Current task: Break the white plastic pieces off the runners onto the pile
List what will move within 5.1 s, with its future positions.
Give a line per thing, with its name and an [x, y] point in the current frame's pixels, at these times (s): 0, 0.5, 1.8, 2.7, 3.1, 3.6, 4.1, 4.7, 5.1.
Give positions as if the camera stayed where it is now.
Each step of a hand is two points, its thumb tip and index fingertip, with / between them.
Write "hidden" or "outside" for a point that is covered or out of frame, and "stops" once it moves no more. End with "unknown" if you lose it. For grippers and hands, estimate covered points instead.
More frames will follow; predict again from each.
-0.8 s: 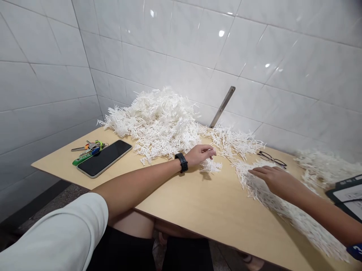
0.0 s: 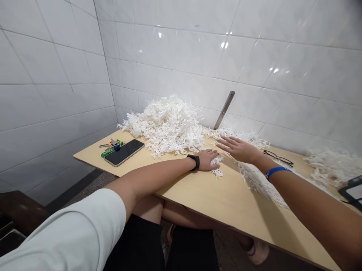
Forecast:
bunch of white plastic runners: [217, 166] [219, 162] [215, 158] [215, 158] [215, 164] [211, 165] [212, 167] [203, 163] [206, 163]
left hand: [222, 166]/[222, 154] [224, 163]/[228, 153] [209, 130]/[217, 125] [215, 140]/[224, 134] [213, 154]/[215, 147] [213, 162]/[212, 156] [211, 159]/[211, 159] [204, 150]/[202, 149] [205, 151]/[202, 151]
right hand: [232, 149]/[218, 145] [239, 135]/[222, 126] [220, 131]/[214, 117] [231, 138]/[220, 127] [221, 152]/[213, 145] [212, 160]/[212, 155] [214, 161]/[216, 157] [211, 162]/[213, 157] [219, 158]/[220, 166]

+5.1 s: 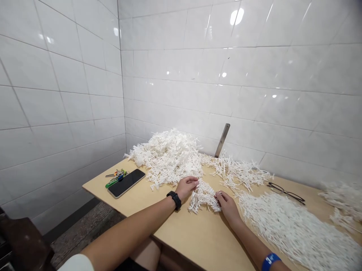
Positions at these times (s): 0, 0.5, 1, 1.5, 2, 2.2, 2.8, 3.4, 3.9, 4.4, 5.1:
bunch of white plastic runners: [203, 196] [210, 192] [213, 195] [211, 204] [208, 205] [207, 205] [209, 207] [211, 206] [211, 209] [206, 213] [204, 214]
left hand: [203, 182]/[201, 181] [213, 175]/[213, 174] [215, 191]/[216, 183] [220, 197]/[219, 194] [217, 187]/[215, 189] [219, 190]/[215, 192] [220, 198]/[217, 197] [219, 194]/[217, 196] [218, 196]/[217, 198] [217, 203]/[217, 203] [217, 207]/[215, 206]
right hand: [217, 191]/[219, 200] [223, 191]/[222, 200] [223, 193]/[223, 193] [220, 193]/[219, 197] [217, 198]/[215, 197] [215, 200]/[214, 199] [219, 194]/[216, 201] [220, 192]/[213, 192] [222, 192]/[221, 203] [214, 202]/[223, 210] [212, 203]/[217, 213]

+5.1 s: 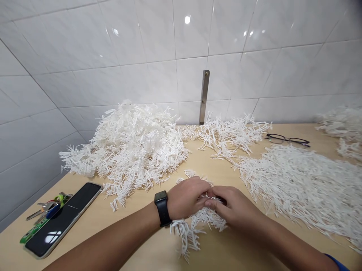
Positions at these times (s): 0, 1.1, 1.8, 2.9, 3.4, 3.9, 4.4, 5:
bunch of white plastic runners: [198, 221] [198, 206] [198, 220] [199, 216] [198, 223] [200, 222] [196, 211] [199, 216]
left hand: [214, 201]/[212, 199] [210, 183]/[207, 182] [219, 203]/[209, 208] [213, 188]/[209, 195] [217, 202]/[212, 206] [220, 204]/[207, 209] [209, 177]/[203, 185] [214, 189]/[210, 197]
right hand: [207, 199]/[217, 207] [245, 169]/[234, 167] [209, 203]/[225, 213] [248, 170]/[243, 170] [207, 202]/[221, 210] [217, 188]/[227, 205] [242, 174]/[232, 172] [212, 190]/[222, 202]

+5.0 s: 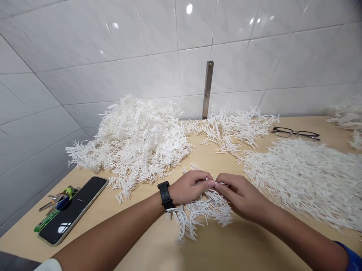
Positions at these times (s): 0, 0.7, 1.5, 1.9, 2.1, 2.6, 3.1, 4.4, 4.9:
left hand: [218, 183]/[214, 190] [209, 166]/[206, 175] [218, 183]/[215, 185] [217, 182]/[215, 185] [217, 182]/[214, 186] [217, 180]/[209, 185] [214, 171]/[206, 174] [215, 179]/[208, 183] [213, 169]/[205, 176]
right hand: [215, 183]/[226, 195] [239, 162]/[233, 164] [216, 181]/[218, 190] [213, 184]/[217, 189] [212, 188]/[225, 196] [215, 192]/[229, 204] [246, 166]/[238, 164] [224, 173]/[235, 190] [256, 159]/[248, 151]

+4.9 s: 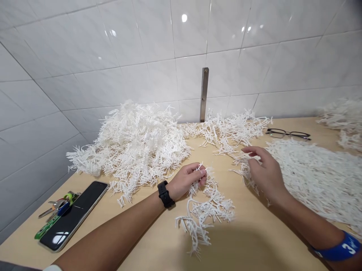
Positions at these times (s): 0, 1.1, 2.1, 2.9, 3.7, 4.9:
bunch of white plastic runners: [205, 206] [204, 209] [205, 225] [201, 189] [194, 195] [206, 212]
left hand: [212, 170]/[205, 177] [218, 182]/[212, 191] [208, 183]/[204, 189] [196, 159]/[196, 168] [192, 158]/[190, 168] [221, 192]/[220, 194]
right hand: [252, 159]/[244, 152] [216, 185]/[227, 198] [235, 176]/[240, 193] [265, 160]/[256, 149] [224, 176]/[219, 169] [272, 212]/[255, 189]

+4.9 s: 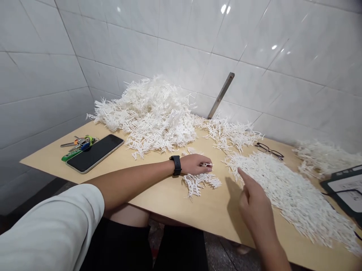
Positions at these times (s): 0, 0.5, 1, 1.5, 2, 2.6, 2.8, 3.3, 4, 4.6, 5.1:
bunch of white plastic runners: [200, 179] [202, 171] [191, 168] [188, 170] [188, 174] [186, 175] [186, 176] [190, 178] [194, 168] [204, 153] [205, 155]
left hand: [215, 170]/[212, 172] [219, 149]/[225, 140] [201, 192]/[203, 180] [198, 196]/[205, 188] [205, 204]/[210, 194] [198, 190]/[193, 200] [200, 192]/[194, 202] [199, 183]/[193, 194] [205, 172]/[202, 176] [213, 149]/[208, 149] [214, 155]/[210, 157]
right hand: [245, 188]/[238, 174] [200, 198]/[198, 186] [199, 199]/[196, 186] [198, 199]/[199, 189] [202, 201]/[200, 196] [199, 204]/[194, 206] [201, 210]/[196, 216] [234, 217]/[226, 215] [201, 184]/[202, 183] [213, 153]/[209, 165] [210, 158]/[211, 159]

